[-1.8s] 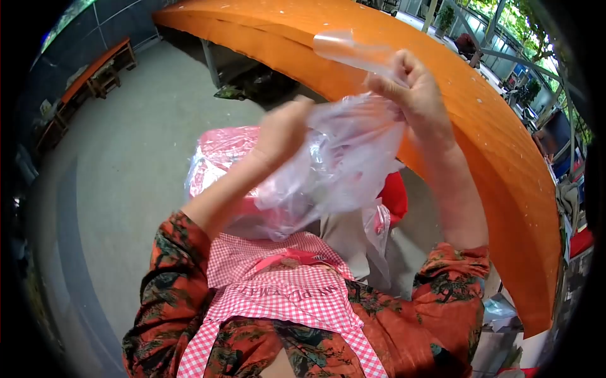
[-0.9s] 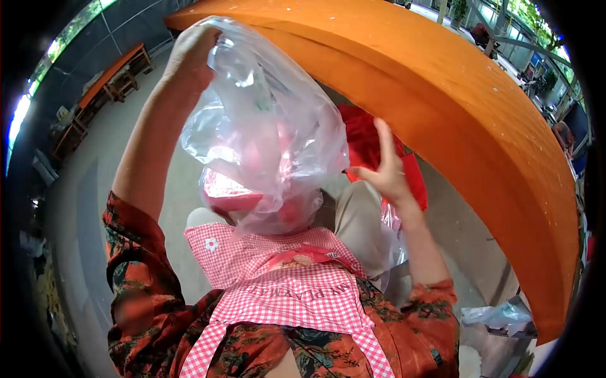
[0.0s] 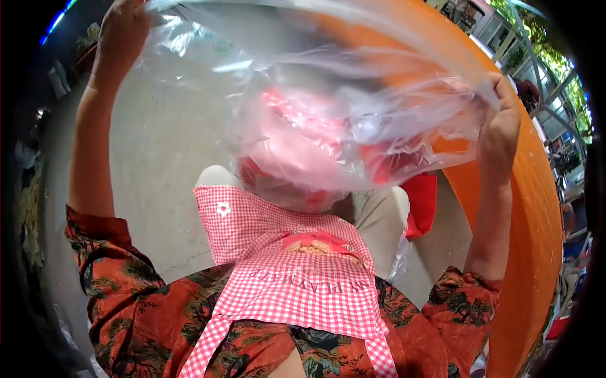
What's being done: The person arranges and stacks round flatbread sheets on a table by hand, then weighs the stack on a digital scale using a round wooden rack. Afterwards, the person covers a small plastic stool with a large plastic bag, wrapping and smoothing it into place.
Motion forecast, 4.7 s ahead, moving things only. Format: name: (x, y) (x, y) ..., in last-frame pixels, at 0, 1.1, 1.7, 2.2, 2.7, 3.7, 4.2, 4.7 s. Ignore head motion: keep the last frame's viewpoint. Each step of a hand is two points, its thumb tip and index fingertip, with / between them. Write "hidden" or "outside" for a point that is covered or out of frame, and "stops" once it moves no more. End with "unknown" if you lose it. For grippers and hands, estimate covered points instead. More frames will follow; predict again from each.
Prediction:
large clear plastic bag: (327, 104) (288, 170) (293, 176) (293, 139) (290, 140) (297, 136) (292, 122) (293, 118)
left hand: (153, 7)/outside (189, 158)/(186, 150) (205, 164)/(214, 148) (233, 97)/(233, 95) (239, 41)/(246, 34) (300, 154)/(312, 129) (289, 127)/(295, 117) (299, 131)/(295, 124)
right hand: (476, 94)/(467, 82) (392, 173)/(395, 162) (373, 173)/(371, 168) (354, 113)/(353, 114) (361, 126)/(359, 127) (371, 109)/(372, 110) (343, 176)/(350, 150) (348, 161)/(354, 131)

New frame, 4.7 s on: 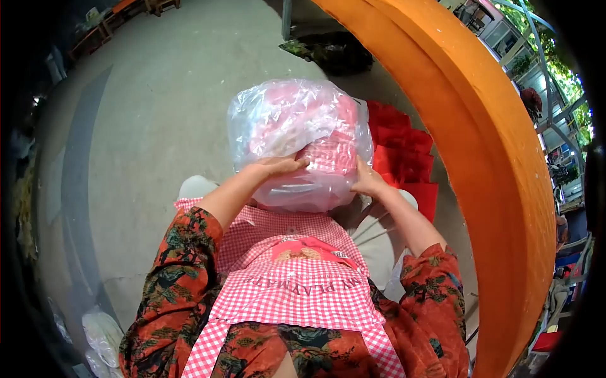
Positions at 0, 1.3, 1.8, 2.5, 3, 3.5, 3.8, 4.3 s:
large clear plastic bag: (299, 142) (312, 137) (306, 138) (309, 132) (311, 138) (309, 125) (306, 121) (317, 119)
left hand: (307, 162)/(302, 148) (330, 178)/(320, 132) (336, 179)/(320, 134) (308, 139)/(294, 120) (249, 151)/(253, 155) (262, 109)/(269, 101) (286, 92)/(288, 98) (243, 86)/(242, 82)
right hand: (348, 186)/(355, 155) (387, 130)/(385, 127) (341, 97)/(334, 103) (354, 134)/(358, 111) (335, 137)/(334, 112) stops

